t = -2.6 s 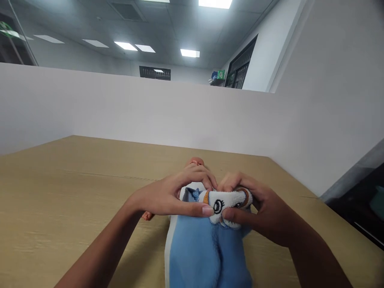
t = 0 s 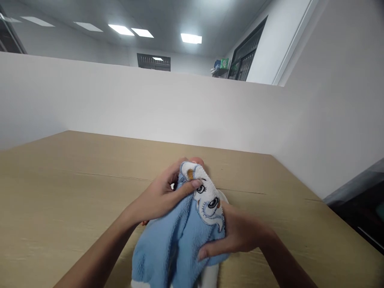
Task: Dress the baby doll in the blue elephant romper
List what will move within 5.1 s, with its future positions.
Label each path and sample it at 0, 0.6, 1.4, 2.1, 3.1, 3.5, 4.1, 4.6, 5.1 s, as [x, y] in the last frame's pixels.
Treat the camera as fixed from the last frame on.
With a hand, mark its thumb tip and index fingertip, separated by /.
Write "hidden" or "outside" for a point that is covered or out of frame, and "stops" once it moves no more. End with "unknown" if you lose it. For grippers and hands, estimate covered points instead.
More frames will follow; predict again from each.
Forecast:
blue elephant romper: [183, 230] [194, 231] [196, 230] [200, 266] outside outside outside outside outside
baby doll in white clothes: [196, 163] [196, 163] [196, 163] [196, 163] [196, 163] [196, 163] [196, 163] [196, 163] [191, 212]
left hand: [199, 180]/[195, 177] [187, 195]/[196, 187] [162, 254]/[174, 226] [176, 274]/[189, 245] [170, 282]/[172, 270] outside/[169, 263] outside/[167, 280] [164, 287]/[166, 257] [156, 271]/[162, 238]

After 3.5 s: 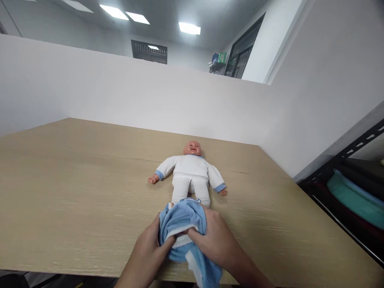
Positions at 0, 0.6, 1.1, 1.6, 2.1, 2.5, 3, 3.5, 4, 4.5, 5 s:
blue elephant romper: [185, 228] [184, 238] [185, 222] [184, 221] [189, 224] [193, 227] [196, 222] [200, 223] [204, 223] [203, 227] [200, 219]
left hand: [176, 229]/[175, 211] [177, 244]/[174, 223] [173, 221]/[172, 208] [167, 212]/[169, 197] [164, 228]/[166, 202] [197, 208]/[195, 207] [197, 220]/[204, 203] [198, 222]/[202, 215] [201, 223]/[206, 217] [200, 225]/[208, 220] [206, 216]/[209, 214]
right hand: [192, 225]/[186, 214] [192, 241]/[183, 222] [189, 226]/[183, 209] [191, 231]/[185, 201] [208, 226]/[208, 214] [215, 222]/[211, 210] [217, 214]/[206, 203] [219, 211]/[207, 206] [225, 220]/[211, 210] [232, 247]/[205, 227] [227, 221]/[212, 219]

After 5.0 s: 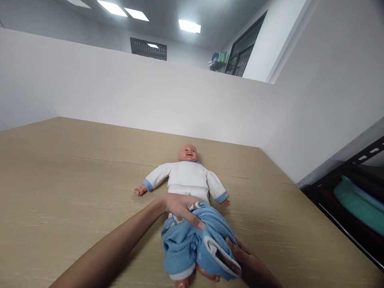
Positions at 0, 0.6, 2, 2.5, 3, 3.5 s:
blue elephant romper: [196, 240] [196, 242] [201, 263] [199, 245] [197, 244] [190, 232]
left hand: [202, 239]/[207, 233] [197, 255]/[206, 240] [202, 260]/[205, 228] [197, 249]/[205, 227] [195, 252]/[191, 231] [176, 214]/[177, 211]
right hand: [227, 243]/[210, 236] [220, 239]/[220, 225] unknown

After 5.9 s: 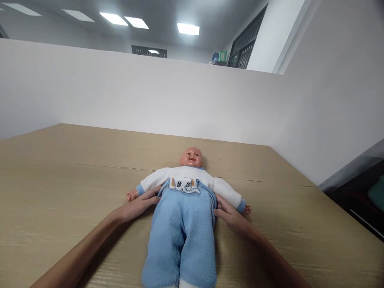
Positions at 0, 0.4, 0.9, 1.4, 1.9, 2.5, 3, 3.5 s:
blue elephant romper: [183, 218] [186, 212] [185, 216] [186, 213] [187, 206] [188, 212] [185, 206] [186, 206]
left hand: [163, 197]/[169, 189] [169, 191]/[174, 189] [166, 187]/[169, 185] [167, 189]/[170, 188] [167, 179]/[173, 176] [169, 181]/[175, 179] [164, 177]/[167, 178] [162, 182]/[164, 180]
right hand: [212, 209]/[204, 197] [211, 198]/[205, 188] [215, 196]/[214, 200] [211, 196]/[211, 202] [214, 185]/[210, 180] [213, 190]/[212, 187] [200, 161]/[203, 168] [167, 174]/[159, 176]

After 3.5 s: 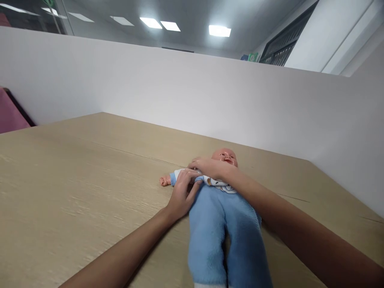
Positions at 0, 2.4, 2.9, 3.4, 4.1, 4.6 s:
right hand: [199, 173]/[191, 174] [223, 173]/[224, 174] [226, 172]/[226, 173] [224, 171]/[224, 173] [220, 177]/[227, 175] [266, 208]/[271, 197]

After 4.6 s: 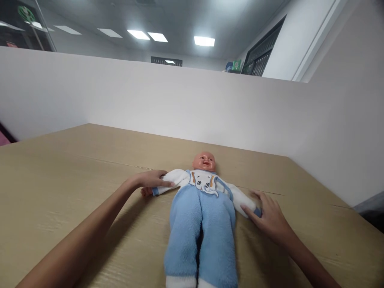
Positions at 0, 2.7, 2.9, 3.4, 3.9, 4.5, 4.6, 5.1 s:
left hand: [173, 184]/[167, 180] [216, 177]/[215, 174] [217, 177]/[215, 175] [201, 170]/[198, 170] [179, 186]/[179, 192] [182, 194]/[183, 195] [182, 196]/[183, 195] [186, 196]/[187, 192]

